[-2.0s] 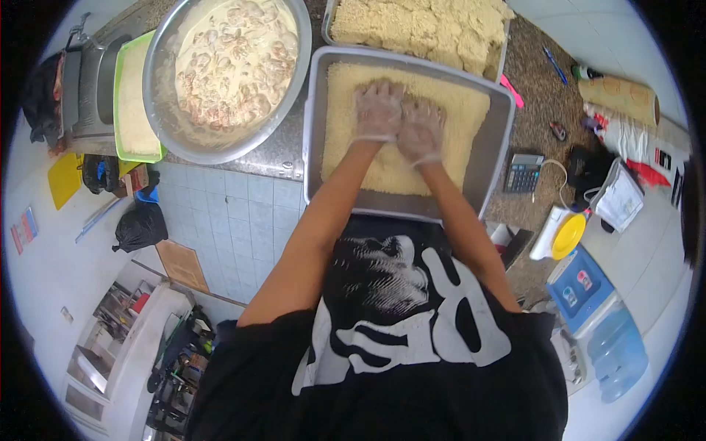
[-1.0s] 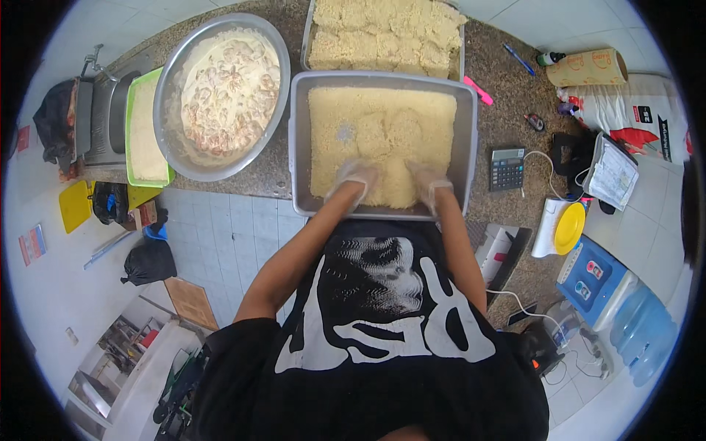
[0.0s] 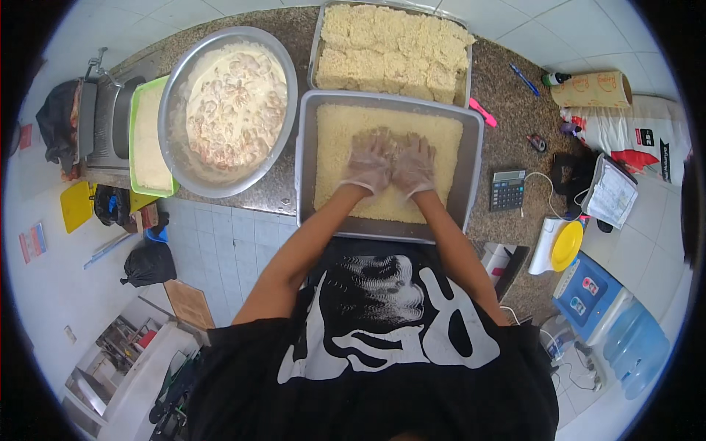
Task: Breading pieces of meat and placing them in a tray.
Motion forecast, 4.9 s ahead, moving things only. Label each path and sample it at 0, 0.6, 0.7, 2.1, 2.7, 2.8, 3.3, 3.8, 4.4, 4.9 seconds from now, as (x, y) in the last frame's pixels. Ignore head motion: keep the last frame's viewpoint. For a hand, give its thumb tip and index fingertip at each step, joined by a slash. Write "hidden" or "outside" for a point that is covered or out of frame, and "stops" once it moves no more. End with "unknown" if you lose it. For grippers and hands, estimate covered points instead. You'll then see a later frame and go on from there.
breaded meat piece: hidden hidden hidden (341, 53) (328, 58) stops
breaded meat piece: hidden hidden hidden (346, 160) (354, 163) (370, 172) (367, 48) (367, 53) hidden hidden
left hand: (393, 164)/(391, 139) (394, 169)/(392, 139) (393, 168)/(392, 138) (343, 174)/(348, 152) (351, 180)/(357, 156) (361, 183)/(370, 157) (320, 181)/(317, 150) (283, 195)/(277, 175) (251, 144)/(254, 133) (241, 148)/(237, 141)
right hand: (393, 157)/(400, 135) (395, 161)/(397, 138) (394, 161)/(395, 139) (345, 46)/(349, 26) (365, 148)/(352, 119) (371, 186)/(361, 152) (364, 61)/(367, 49) (361, 46)/(371, 39) (274, 108)/(278, 104) (279, 116)/(280, 111)

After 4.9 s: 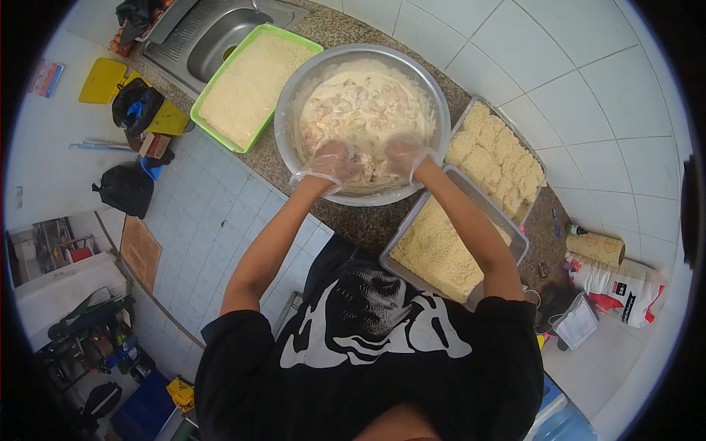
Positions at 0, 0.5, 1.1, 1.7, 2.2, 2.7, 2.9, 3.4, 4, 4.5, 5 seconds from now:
breaded meat piece: hidden hidden (409, 140) (442, 143) (483, 255) (469, 238) (469, 238) hidden hidden (448, 243) (460, 230)
breaded meat piece: hidden hidden hidden hidden (371, 138) (457, 224) (457, 224) hidden hidden (438, 236) (445, 224)
left hand: (359, 167)/(353, 158) (358, 153)/(345, 139) (365, 169)/(352, 155) (375, 124)/(364, 118) (386, 144)/(375, 131) (458, 214)/(452, 204) (421, 228)/(422, 210) (461, 226)/(455, 210) (437, 239)/(445, 217) (433, 245)/(440, 222) (419, 252)/(415, 243)
right hand: (394, 161)/(394, 156) (399, 148)/(404, 135) (410, 149)/(404, 141) (442, 160)/(448, 141) (479, 264)/(489, 253) (484, 237)/(490, 229) (468, 260)/(476, 255) (464, 240)/(468, 239) (441, 241)/(453, 224) (450, 257)/(460, 234) (444, 269)/(448, 262)

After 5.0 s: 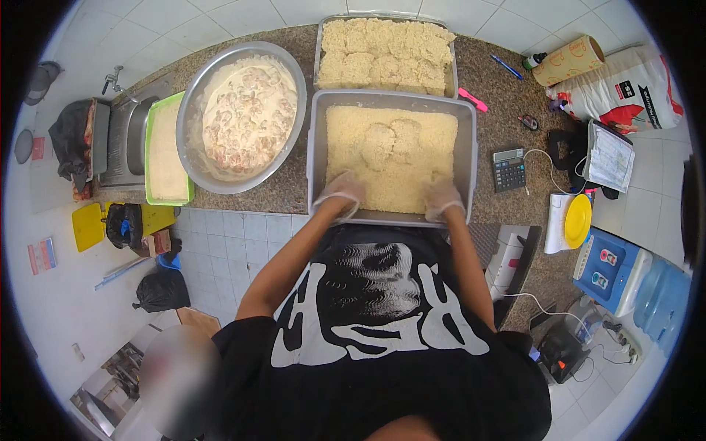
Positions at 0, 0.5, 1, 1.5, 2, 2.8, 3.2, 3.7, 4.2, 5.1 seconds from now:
breaded meat piece: (406, 139) hidden hidden hidden (412, 162) (375, 69) (380, 75) (399, 68) hidden hidden
breaded meat piece: (378, 143) hidden hidden hidden (381, 161) (369, 173) (373, 174) (385, 156) (393, 64) (387, 71)
left hand: (369, 185)/(364, 179) (393, 148)/(390, 136) (393, 151)/(387, 134) (393, 153)/(387, 133) (371, 160)/(374, 145) (366, 189)/(366, 165) (369, 186)/(366, 169) (374, 170)/(377, 150) (338, 163)/(338, 133) (250, 177)/(243, 159)
right hand: (416, 185)/(419, 177) (403, 148)/(409, 141) (393, 149)/(401, 132) (390, 155)/(397, 132) (424, 167)/(419, 147) (378, 67)/(376, 55) (373, 78)/(374, 78) (397, 153)/(388, 136) (396, 76)/(402, 76) (276, 113)/(278, 110)

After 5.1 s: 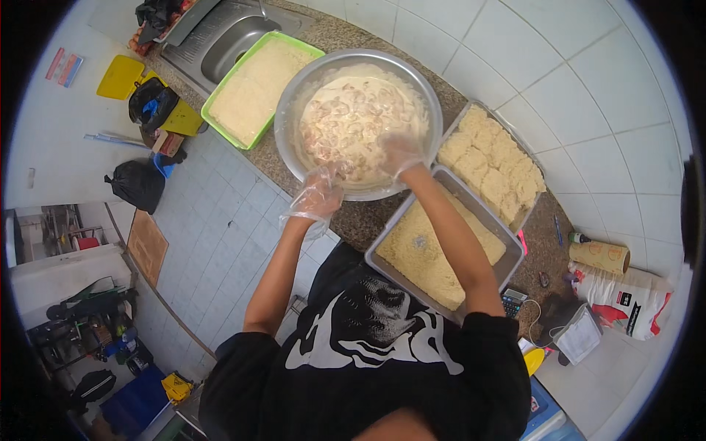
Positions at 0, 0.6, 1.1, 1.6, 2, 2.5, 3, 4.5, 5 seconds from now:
breaded meat piece: hidden hidden hidden (402, 144) (437, 174) (482, 247) (457, 239) stops
breaded meat piece: hidden hidden hidden hidden hidden (384, 155) (461, 246) stops
left hand: (338, 187)/(342, 166) (355, 161)/(354, 160) (352, 165)/(348, 161) (355, 157)/(347, 150) (355, 156)/(345, 148) (386, 162)/(373, 144) (436, 221)/(433, 209) (432, 243)/(445, 221) (408, 257)/(404, 251)
right hand: (390, 146)/(391, 143) (385, 154)/(392, 152) (382, 160)/(385, 159) (399, 142)/(409, 136) (454, 185)/(462, 175) (488, 256)/(495, 243) (476, 251)/(476, 252) (447, 251)/(460, 232) (440, 269)/(437, 268)

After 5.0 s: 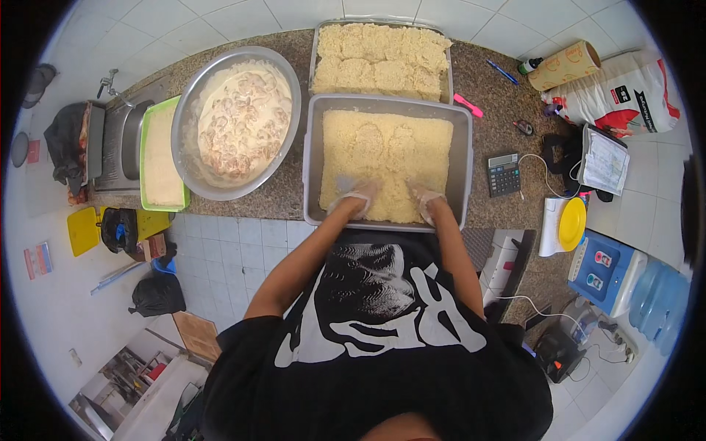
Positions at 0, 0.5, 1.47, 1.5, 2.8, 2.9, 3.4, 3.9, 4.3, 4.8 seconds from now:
breaded meat piece: (403, 146) hidden hidden hidden hidden (412, 150) (419, 129) (422, 73) (423, 75) (438, 74)
breaded meat piece: (368, 144) hidden hidden hidden hidden hidden (363, 154) (357, 174) (368, 164) (411, 136)
left hand: (368, 197)/(364, 193) (384, 159)/(382, 148) (383, 151)/(382, 131) (381, 143)/(381, 124) (361, 149)/(362, 138) (356, 153)/(356, 145) (358, 164)/(360, 150) (349, 194)/(341, 177) (353, 188)/(348, 173) (376, 161)/(378, 133)
right hand: (412, 186)/(413, 187) (389, 149)/(397, 144) (388, 141)/(392, 131) (388, 142)/(391, 130) (410, 151)/(410, 137) (413, 156)/(415, 147) (437, 126)/(434, 101) (425, 68)/(417, 49) (413, 79)/(411, 66) (394, 160)/(387, 146)

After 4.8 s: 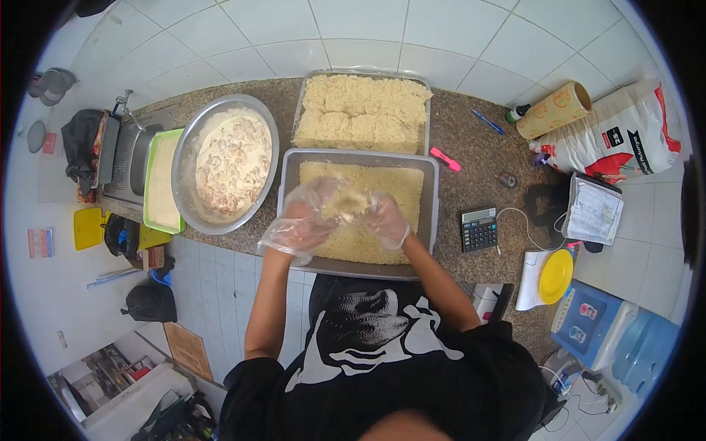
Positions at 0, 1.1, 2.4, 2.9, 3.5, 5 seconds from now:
breaded meat piece: (347, 204) (413, 116) hidden hidden hidden hidden
battered meat piece: hidden hidden hidden (251, 162) (282, 177) hidden
battered meat piece: hidden hidden hidden (218, 192) (239, 205) hidden
left hand: (334, 217)/(336, 192) (287, 234)/(283, 217) (220, 194)/(219, 193) (211, 194)/(212, 193) (236, 215)/(236, 201) (349, 214)/(351, 191)
right hand: (355, 216)/(352, 201) (394, 116)/(400, 113) (257, 186)/(260, 181) (249, 164)/(255, 154) (290, 172)/(294, 171) (378, 204)/(379, 185)

